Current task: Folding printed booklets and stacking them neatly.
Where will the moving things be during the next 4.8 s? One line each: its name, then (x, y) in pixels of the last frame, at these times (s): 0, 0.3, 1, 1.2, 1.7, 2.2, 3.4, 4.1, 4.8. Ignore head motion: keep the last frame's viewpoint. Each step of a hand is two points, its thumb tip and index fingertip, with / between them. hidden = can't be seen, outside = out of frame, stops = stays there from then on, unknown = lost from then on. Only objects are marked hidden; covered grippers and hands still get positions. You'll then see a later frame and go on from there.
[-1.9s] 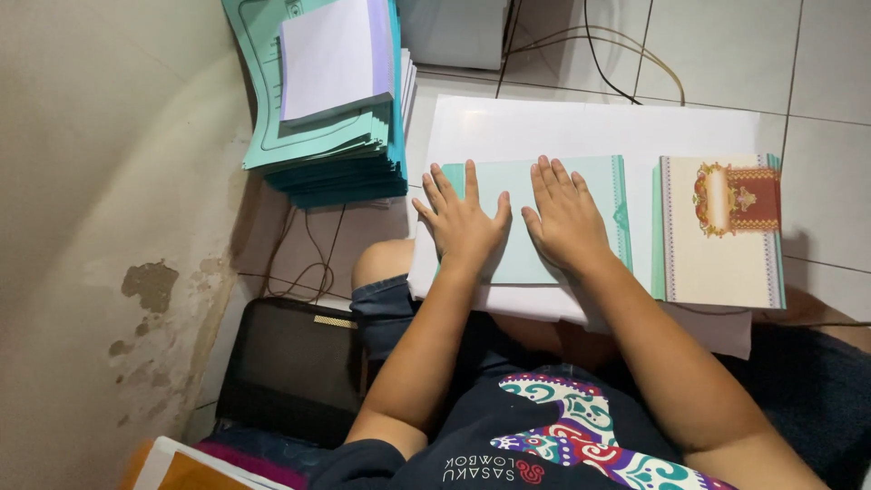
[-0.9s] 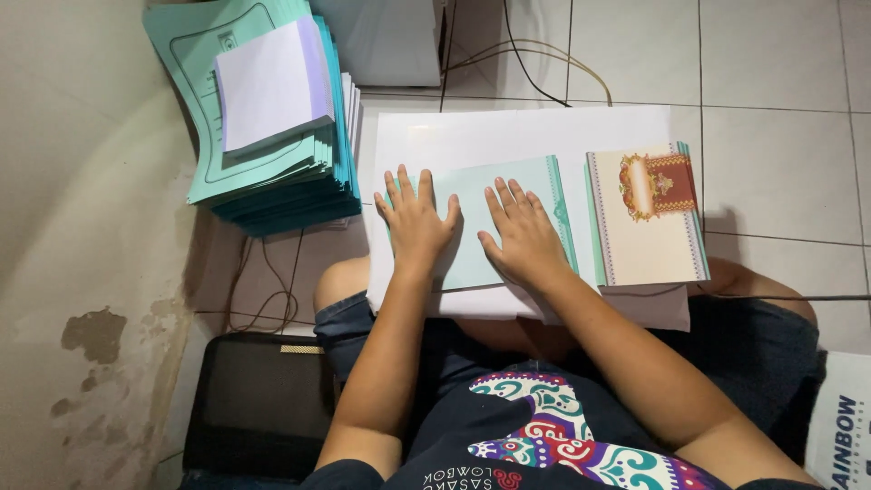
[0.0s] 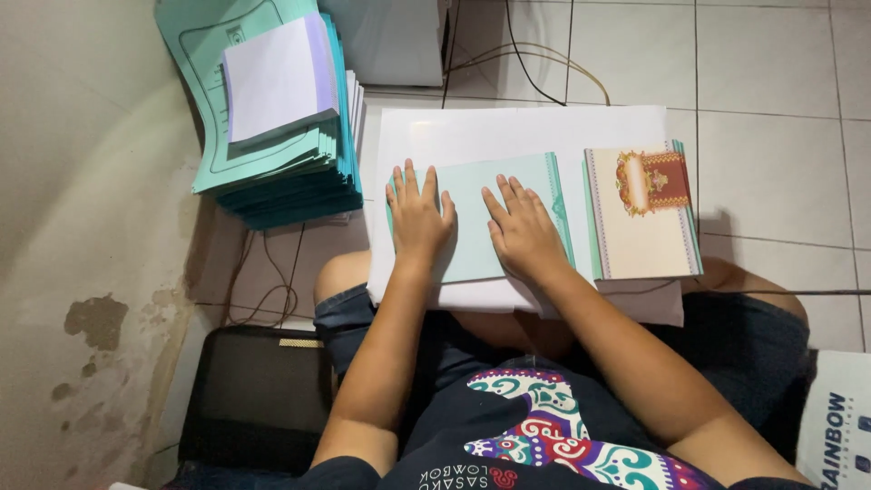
mint and cream folding invitation card: (642, 212) (642, 212) (642, 212) (642, 212) (642, 212) (642, 212) (502, 207) (500, 216) (500, 177)
left hand: (436, 184)/(422, 159) (437, 185)/(429, 162) (474, 212)/(440, 178) (480, 215)/(464, 181) (472, 211)/(456, 180) (490, 207)/(460, 173) (466, 231)/(487, 224) (486, 225)/(501, 232) (425, 203)/(413, 182)
right hand: (485, 214)/(480, 182) (488, 213)/(480, 180) (485, 208)/(509, 172) (488, 207)/(487, 175) (502, 202)/(514, 169) (542, 255)/(538, 237) (553, 203)/(549, 229) (521, 228)/(501, 246) (578, 189)/(585, 195)

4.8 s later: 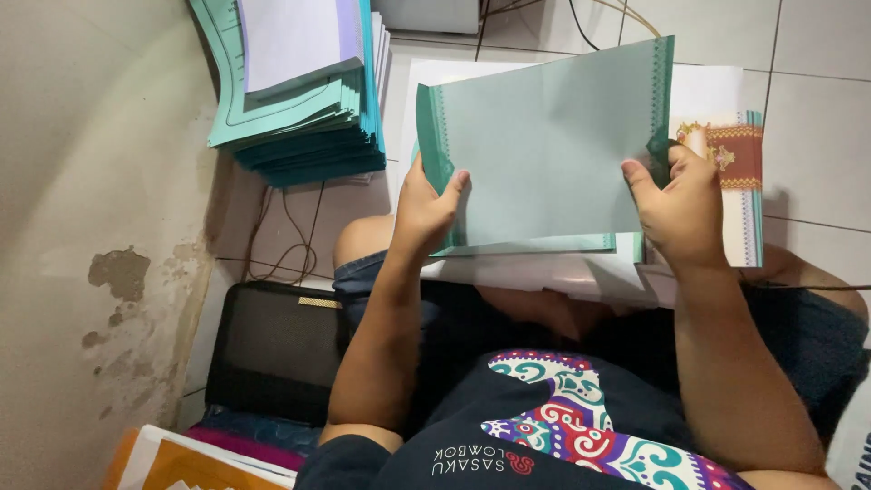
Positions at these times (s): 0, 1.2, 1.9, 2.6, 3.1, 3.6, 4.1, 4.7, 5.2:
mint and cream folding invitation card: (547, 152) (527, 179) (517, 184) (506, 185) stops
mint and cream folding invitation card: (721, 188) (721, 188) (721, 188) (721, 188) (721, 188) (721, 188) (721, 188) (708, 182) (705, 180)
left hand: (462, 177)/(450, 153) (460, 190)/(442, 175) (459, 194)/(436, 172) (497, 180)/(478, 144) (484, 161)/(454, 129) (488, 160)/(454, 129) (508, 184)/(484, 146) (497, 188)/(482, 154) (490, 183)/(485, 157)
right hand: (632, 169)/(640, 177) (577, 206)/(617, 141) (510, 213)/(524, 165) (511, 196)/(522, 152) (517, 225)/(524, 182) (512, 207)/(522, 166) (526, 217)/(525, 191) (662, 179)/(675, 188) (649, 175)/(671, 195)

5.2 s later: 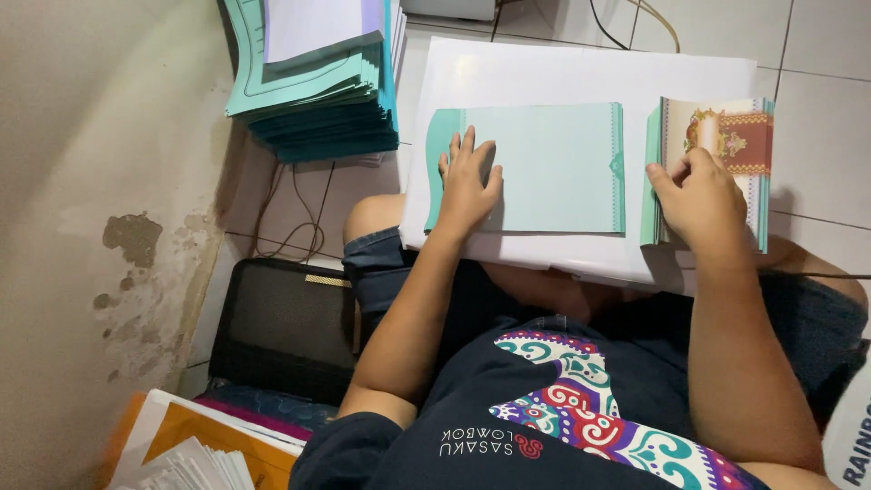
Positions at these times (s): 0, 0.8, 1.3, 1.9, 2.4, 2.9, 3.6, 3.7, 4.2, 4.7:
mint and cream folding invitation card: (713, 171) (610, 175) (551, 173) (532, 136) (524, 162) (532, 166) (534, 174) stops
left hand: (498, 173)/(493, 147) (535, 179)/(545, 149) (515, 185)/(527, 171) (449, 161)/(432, 139) (457, 175)/(442, 161) (460, 180)/(444, 166) (506, 173)/(489, 140) (494, 162)/(477, 129) (504, 153)/(471, 120) (497, 145)/(463, 119)
right hand: (657, 168)/(678, 188) (664, 196)/(674, 213) (551, 196)/(577, 150) (601, 144)/(623, 154) (597, 167)/(606, 158) (596, 179)/(632, 126) (516, 188)/(535, 146) (517, 188)/(536, 146) (525, 171)/(539, 133) (550, 161)/(593, 129)

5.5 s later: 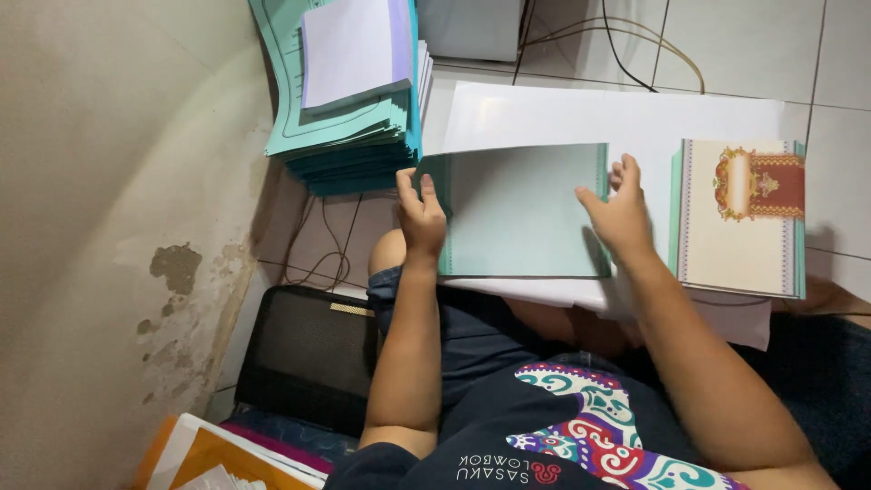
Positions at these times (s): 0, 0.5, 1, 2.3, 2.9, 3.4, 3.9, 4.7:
mint and cream folding invitation card: (520, 212) (556, 187) (541, 206) (542, 212) (542, 212) (542, 212) (542, 212) hidden
mint and cream folding invitation card: (742, 216) (742, 216) (742, 216) (742, 216) (742, 184) (541, 205) (550, 186) (537, 198)
left hand: (423, 179)/(429, 180) (461, 191)/(453, 185) (465, 194)/(457, 190) (526, 205)/(489, 171) (519, 210)/(509, 170) (514, 208)/(529, 201) (493, 198)/(458, 171) (488, 201)/(467, 188)
right hand: (578, 193)/(627, 159) (621, 213)/(627, 228) (564, 222)/(581, 173) (610, 219)/(622, 215) (739, 188)/(743, 194) (543, 221)/(565, 197) (623, 201)/(640, 201) (615, 204)/(627, 197)

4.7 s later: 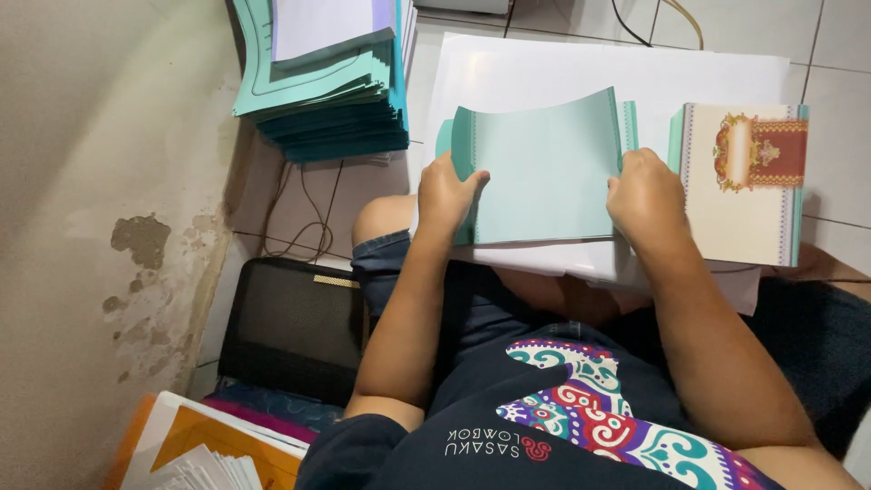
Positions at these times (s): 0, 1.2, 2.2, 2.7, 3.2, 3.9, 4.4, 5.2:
mint and cream folding invitation card: (743, 184) (743, 184) (743, 184) (743, 184) (743, 184) (743, 184) (767, 196) (784, 175)
left hand: (485, 177)/(463, 163) (531, 190)/(522, 145) (523, 173)/(478, 136) (520, 175)/(481, 141) (499, 163)/(470, 131) (505, 162)/(470, 133) (514, 186)/(522, 174) (496, 173)/(509, 168)
right hand: (618, 182)/(630, 175) (527, 188)/(539, 146) (531, 162)/(537, 122) (558, 198)/(585, 158) (553, 197)/(558, 157) (578, 218)/(602, 180) (668, 185)/(701, 185) (755, 165)/(756, 180)

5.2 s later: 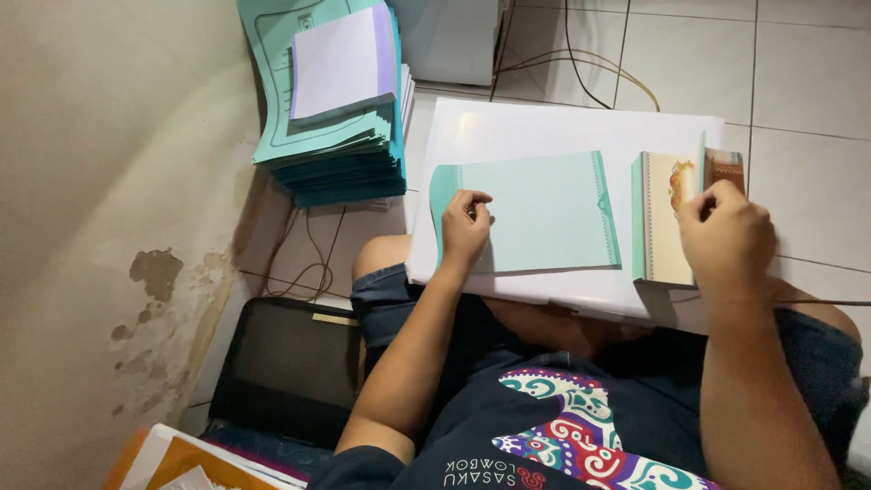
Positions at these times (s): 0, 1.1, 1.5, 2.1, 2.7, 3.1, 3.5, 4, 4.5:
mint and cream folding invitation card: (710, 197) (539, 194) (521, 210) (524, 212) (533, 211) (529, 216) stops
left hand: (480, 208)/(491, 204) (503, 215)/(443, 181) (469, 224)/(448, 213) (476, 225)/(450, 214) (480, 225)/(453, 215) (460, 215)/(417, 188) (499, 271)/(460, 227) (494, 286)/(454, 215) (504, 217)/(467, 202)
right hand: (705, 198)/(707, 211) (588, 222)/(587, 220) (584, 228)/(596, 219) (589, 230)/(603, 219) (565, 216)/(620, 157) (497, 282)/(516, 215) (497, 285)/(515, 216) (496, 283)/(518, 215) (508, 261)/(520, 215)

